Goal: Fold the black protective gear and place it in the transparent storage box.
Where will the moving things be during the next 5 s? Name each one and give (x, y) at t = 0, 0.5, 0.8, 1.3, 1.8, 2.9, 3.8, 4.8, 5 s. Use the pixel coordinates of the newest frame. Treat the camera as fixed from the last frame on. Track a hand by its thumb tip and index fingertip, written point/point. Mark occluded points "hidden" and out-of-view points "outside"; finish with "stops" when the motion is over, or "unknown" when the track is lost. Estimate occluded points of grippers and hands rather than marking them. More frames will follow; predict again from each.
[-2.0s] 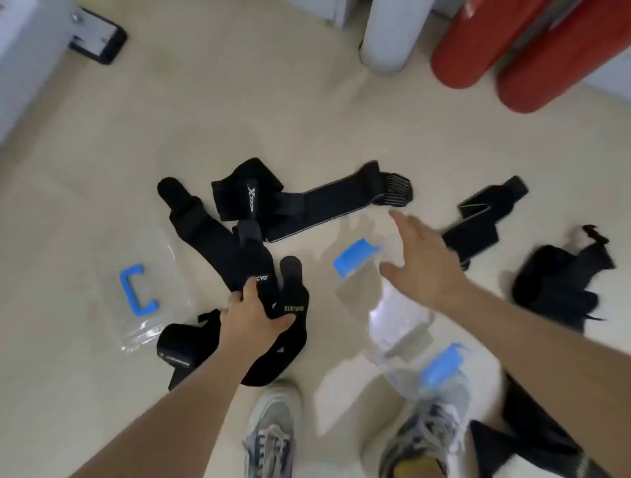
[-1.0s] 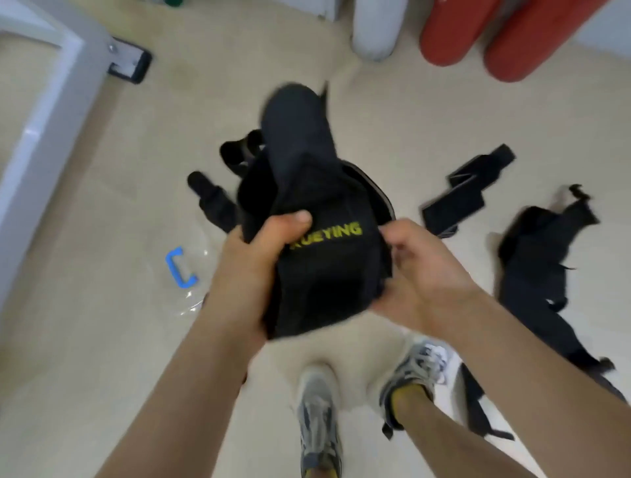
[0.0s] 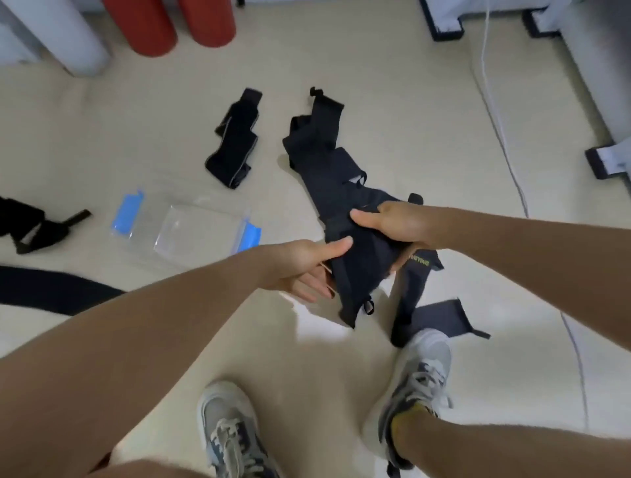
black wrist wrap with yellow XUEYING logo: (363, 261) (391, 247) (423, 293) outside (489, 452) (365, 341) (402, 457) hidden hidden
black wrist wrap with yellow XUEYING logo: (414, 291) (414, 291) (414, 291) (414, 291) (414, 291) (403, 272) (555, 49) (385, 158) (413, 213)
black wrap with striped end: hidden hidden outside outside outside (370, 372) stops
left hand: (351, 248)/(343, 277) (360, 203)/(365, 206) (422, 262)/(524, 204) outside/(499, 453) (538, 408)/(524, 371) (366, 326)/(365, 329) unknown
right hand: (349, 212)/(361, 238) (422, 181)/(426, 220) (468, 297)/(460, 307) outside (612, 336)/outside (392, 278)/(403, 270) unknown

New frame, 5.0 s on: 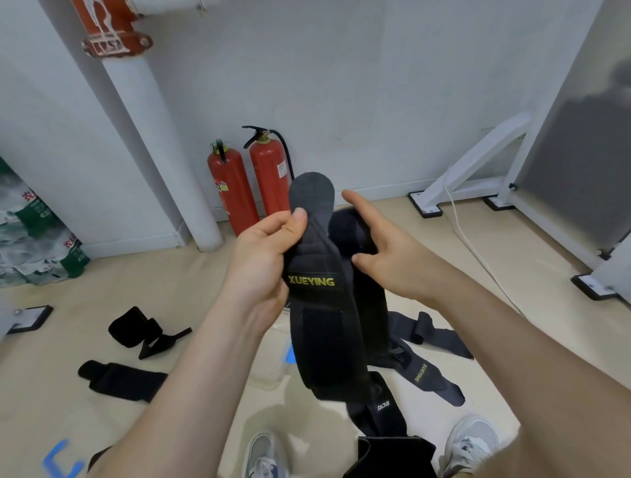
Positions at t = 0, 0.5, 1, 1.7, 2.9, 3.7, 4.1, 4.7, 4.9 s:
black wrist wrap with yellow XUEYING logo: (317, 291) (326, 286) (322, 293) (340, 299) (309, 300) (340, 296) (350, 283) (305, 292) (332, 297)
black wrist wrap with yellow XUEYING logo: (363, 276) (353, 277) (359, 309) (354, 279) (311, 272) (342, 307) (348, 294) (341, 372) (325, 334)
left hand: (305, 214)/(315, 226) (312, 218)/(324, 222) (317, 226)/(317, 226) (328, 232)/(313, 219) (290, 228)/(272, 168) (298, 211)/(288, 194) (325, 233)/(331, 250) (276, 211)/(281, 215) (334, 252)/(340, 249)
right hand: (356, 256)/(343, 187) (349, 275)/(315, 202) (324, 250)/(310, 230) (332, 225)/(338, 196) (288, 307)/(311, 250) (346, 275)/(328, 265) (352, 239)/(339, 228) (304, 277)/(304, 238) (336, 234)/(353, 208)

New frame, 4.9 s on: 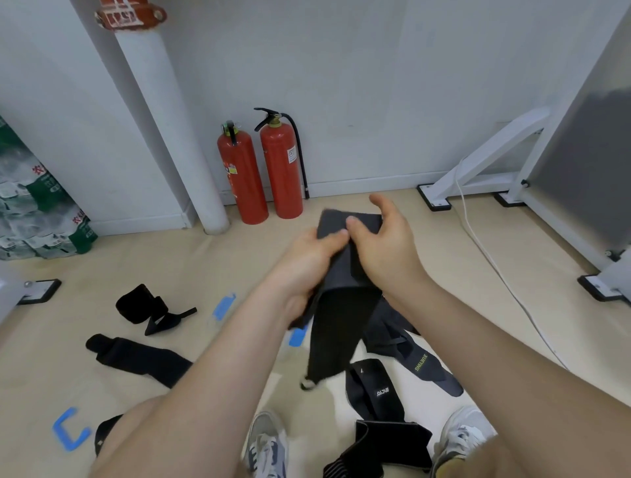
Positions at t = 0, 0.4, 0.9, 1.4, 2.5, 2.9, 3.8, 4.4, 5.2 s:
black wrist wrap with yellow XUEYING logo: (343, 281) (337, 288) (331, 271) (323, 286) (317, 223) (320, 220) (317, 221) (311, 220) (309, 229)
black wrist wrap with yellow XUEYING logo: (337, 315) (337, 307) (331, 284) (322, 296) (330, 214) (330, 214) (325, 211) (321, 212) (322, 219)
left hand: (348, 236)/(354, 234) (326, 240)/(335, 232) (320, 240)/(319, 222) (317, 244)/(325, 228) (302, 253)/(307, 237) (306, 256)/(309, 244) (279, 268)/(287, 219) (307, 258)/(302, 241) (304, 240)/(278, 225)
right hand: (350, 218)/(368, 193) (333, 236)/(336, 203) (336, 232)/(332, 233) (341, 244)/(317, 237) (309, 230)/(342, 176) (317, 249)/(348, 175) (319, 249)/(339, 178) (315, 245)/(338, 184) (311, 244)/(330, 196)

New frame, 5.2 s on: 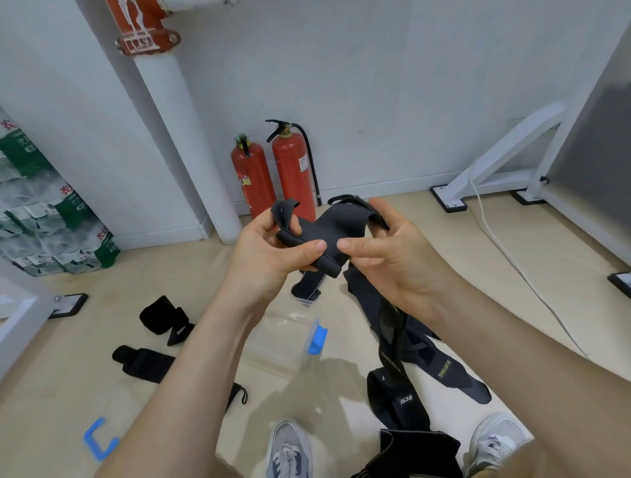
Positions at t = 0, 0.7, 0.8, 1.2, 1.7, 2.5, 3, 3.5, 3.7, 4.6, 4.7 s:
black wrist wrap with yellow XUEYING logo: (327, 237) (331, 243) (331, 242) (336, 248) (340, 243) (330, 241) (337, 238) (331, 244) (335, 244) (343, 238) (342, 237)
black wrist wrap with yellow XUEYING logo: (340, 227) (338, 232) (338, 232) (341, 238) (346, 236) (338, 233) (342, 234) (336, 240) (340, 239) (348, 232) (347, 231)
left hand: (323, 248)/(298, 234) (307, 222)/(309, 233) (300, 226)/(297, 235) (311, 248)/(315, 245) (327, 249)/(322, 247) (322, 247)/(310, 244) (333, 261)/(326, 246) (325, 255)/(318, 249) (330, 250)/(318, 243) (286, 242)/(280, 227) (296, 283)/(306, 224)
right hand: (331, 252)/(347, 203) (337, 269)/(348, 201) (340, 267)/(356, 199) (341, 270)/(355, 199) (336, 263)/(345, 211) (341, 249)/(357, 201) (335, 265)/(341, 214) (346, 241)/(351, 216) (346, 246)/(354, 204) (341, 262)/(358, 195) (342, 264)/(354, 197)

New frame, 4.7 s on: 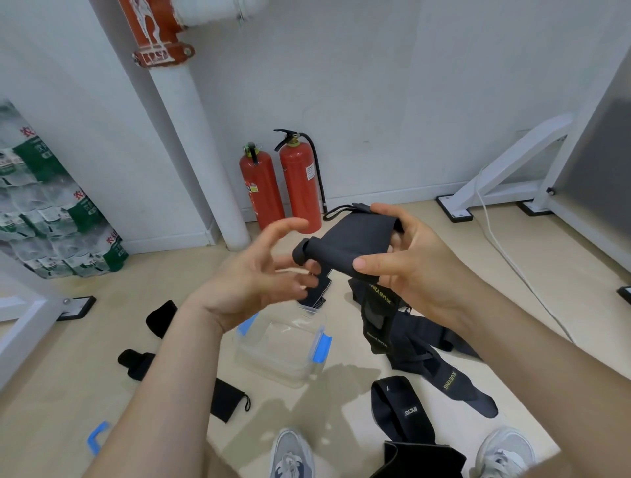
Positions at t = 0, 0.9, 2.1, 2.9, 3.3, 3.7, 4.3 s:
black wrist wrap with yellow XUEYING logo: (350, 246) (342, 248) (347, 251) (357, 261) (349, 275) (342, 276) (363, 271)
black wrist wrap with yellow XUEYING logo: (355, 240) (347, 245) (352, 251) (357, 266) (352, 275) (342, 278) (363, 276)
left hand: (304, 290)/(315, 233) (344, 257)/(327, 239) (350, 239)/(334, 242) (353, 273)/(355, 254) (316, 228)/(329, 234) (330, 257)/(328, 241) (351, 283)/(358, 254)
right hand: (350, 273)/(362, 208) (351, 248)/(359, 211) (347, 262)/(343, 227) (353, 265)/(345, 227) (355, 281)/(335, 244) (354, 288)/(341, 243) (361, 265)/(348, 236)

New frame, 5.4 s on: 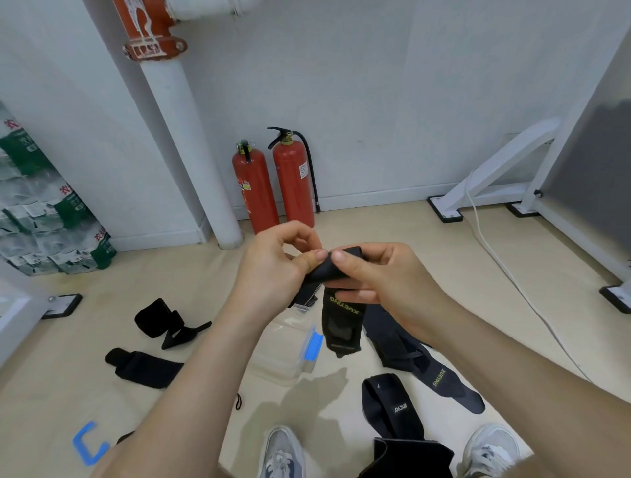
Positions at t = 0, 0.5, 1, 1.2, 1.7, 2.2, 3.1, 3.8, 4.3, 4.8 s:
black wrist wrap with yellow XUEYING logo: (335, 271) (346, 280) (335, 279) (342, 282) (356, 277) (360, 265) (357, 275) (363, 276) (373, 250) (362, 284)
black wrist wrap with yellow XUEYING logo: (337, 276) (348, 285) (337, 283) (344, 287) (353, 287) (358, 275) (357, 282) (363, 282) (373, 253) (360, 291)
left hand: (323, 248)/(324, 246) (326, 264)/(338, 249) (313, 248)/(334, 245) (326, 244)/(335, 235) (345, 268)/(346, 234) (353, 252)/(342, 242) (345, 273)/(339, 239) (362, 264)/(355, 237) (373, 290)/(383, 235) (351, 234)/(351, 214)
right hand: (335, 254)/(325, 259) (337, 264)/(326, 264) (338, 262)/(347, 242) (341, 244)/(330, 236) (360, 224)/(344, 232) (360, 224)/(358, 211) (346, 255)/(350, 233) (362, 236)/(365, 259) (364, 231)/(351, 232) (367, 286)/(344, 250)

